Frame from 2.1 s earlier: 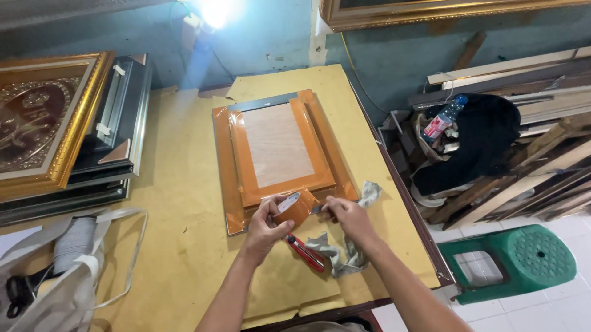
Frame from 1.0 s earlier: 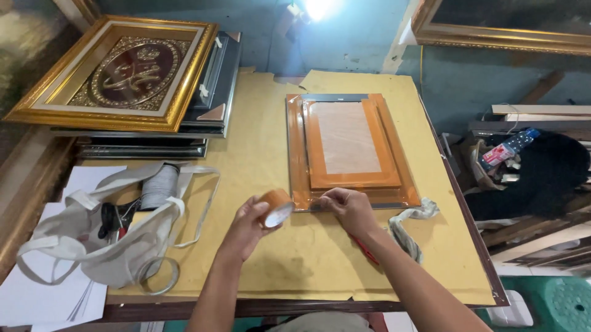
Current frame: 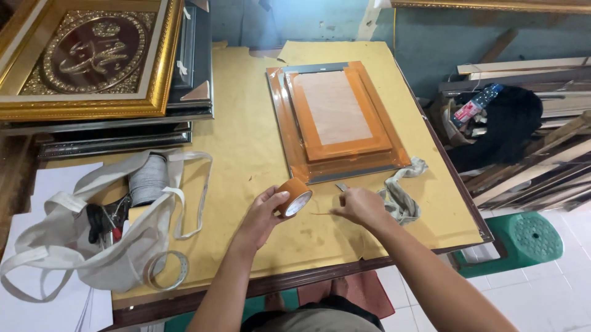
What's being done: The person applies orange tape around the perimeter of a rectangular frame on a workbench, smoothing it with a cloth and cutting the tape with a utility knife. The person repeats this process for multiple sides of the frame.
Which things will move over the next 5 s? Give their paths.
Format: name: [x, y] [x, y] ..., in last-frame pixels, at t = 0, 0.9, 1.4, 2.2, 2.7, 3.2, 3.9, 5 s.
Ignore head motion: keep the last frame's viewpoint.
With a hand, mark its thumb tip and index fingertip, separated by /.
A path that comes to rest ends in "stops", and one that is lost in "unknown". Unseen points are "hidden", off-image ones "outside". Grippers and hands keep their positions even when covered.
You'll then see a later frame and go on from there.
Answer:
roll of orange tape: [294, 198] [320, 164] [321, 162] [331, 163] stops
left hand: [291, 192]/[288, 194] [333, 180]/[321, 165] [333, 174]/[323, 155] [342, 173]/[334, 160] stops
right hand: [334, 214]/[345, 212] [367, 155]/[364, 159] [407, 151]/[406, 149] [411, 158]/[410, 160] [414, 155]/[411, 158] [412, 158]/[412, 162] [413, 157]/[413, 159] [415, 147]/[416, 161]

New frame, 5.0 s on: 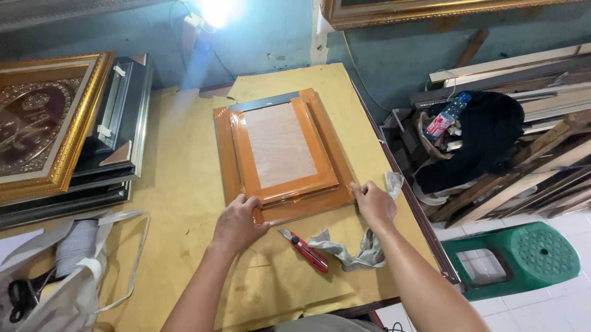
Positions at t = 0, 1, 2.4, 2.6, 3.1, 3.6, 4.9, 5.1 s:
roll of orange tape: [255, 214] [206, 229] [219, 224] [222, 223] hidden hidden hidden hidden
gray cloth rag: [367, 251] [367, 251] [367, 251] [379, 229] [384, 215] [365, 211] [384, 211] [372, 221]
left hand: [264, 226]/[259, 209] [217, 242]/[205, 217] [229, 232]/[227, 219] stops
right hand: [350, 185]/[358, 199] [338, 198]/[347, 180] [331, 199]/[345, 181] [313, 258]/[307, 243] [319, 217]/[331, 199] [304, 224]/[311, 197] [344, 208]/[344, 196] [305, 221]/[299, 205]

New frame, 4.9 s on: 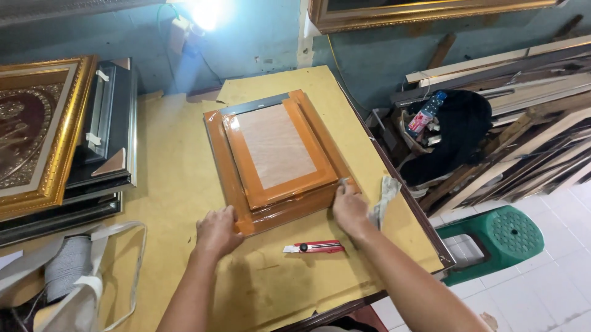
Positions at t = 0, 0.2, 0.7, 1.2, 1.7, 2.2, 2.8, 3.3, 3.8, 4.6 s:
gray cloth rag: [379, 205] [370, 214] [382, 210] [346, 219] [330, 223] [324, 226] [320, 230] [323, 230] [343, 223] [347, 221]
left hand: [240, 236]/[234, 223] [240, 235]/[235, 223] [240, 235]/[235, 223] [239, 235]/[232, 223] [236, 235]/[228, 222] [225, 238]/[215, 227] [228, 240]/[217, 224] [227, 241]/[216, 225] [223, 240]/[210, 224] [259, 263]/[256, 250]
right hand: [344, 204]/[343, 193] [309, 220]/[301, 204] [346, 211]/[338, 194] [277, 230]/[269, 219] [242, 238]/[235, 222] [247, 257]/[231, 231] [252, 261]/[231, 239] [242, 254]/[228, 244] [283, 229]/[277, 217] [262, 229]/[255, 224]

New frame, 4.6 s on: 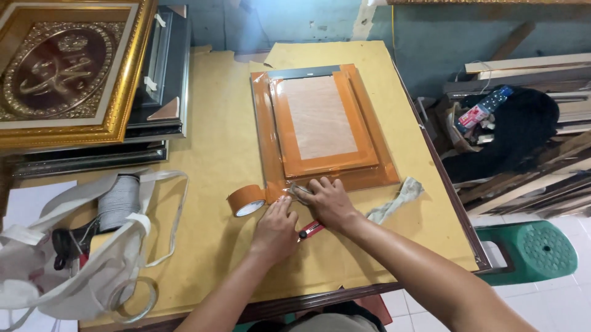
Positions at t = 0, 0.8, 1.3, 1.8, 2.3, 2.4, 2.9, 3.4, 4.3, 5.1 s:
red utility knife: [310, 230] [310, 230] [310, 230] [310, 230] [310, 230] [310, 230] [310, 230] [310, 230] [308, 229] [280, 204]
gray cloth rag: [388, 207] [421, 213] [435, 192] [434, 194] [445, 191] [444, 193] [406, 195] [366, 199] [371, 206] [371, 206]
left hand: [294, 232]/[292, 218] [335, 207]/[336, 192] [390, 208]/[371, 179] [392, 212]/[376, 176] [391, 212]/[377, 176] [393, 210]/[377, 175] [299, 223]/[293, 213] [269, 195]/[235, 186] [260, 199]/[239, 190] [257, 200]/[238, 191]
right hand: [303, 199]/[296, 193] [359, 197]/[356, 185] [412, 181]/[403, 169] [408, 179]/[395, 156] [407, 174]/[395, 159] [402, 177]/[389, 160] [333, 196]/[313, 186] [283, 205]/[275, 202] [311, 238]/[306, 228] [271, 215]/[285, 212]

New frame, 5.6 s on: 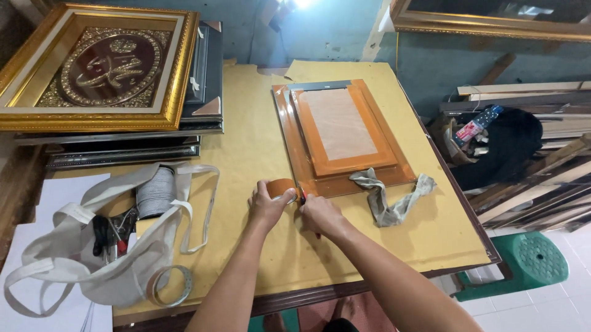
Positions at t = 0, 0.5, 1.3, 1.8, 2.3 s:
roll of orange tape: [281, 190] [270, 196] [274, 217] [274, 217] hidden
red utility knife: [305, 202] [313, 226] [352, 224] stops
gray cloth rag: [392, 203] [392, 203] [408, 197] [420, 196] [425, 204]
left hand: [294, 191]/[271, 185] [288, 199]/[268, 189] [337, 190]/[328, 177] [340, 177]/[317, 159] [293, 155]/[285, 163]
right hand: [307, 219]/[313, 211] [315, 235]/[319, 234] [388, 169]/[385, 167] [419, 185]/[417, 189] [397, 164]/[404, 171]

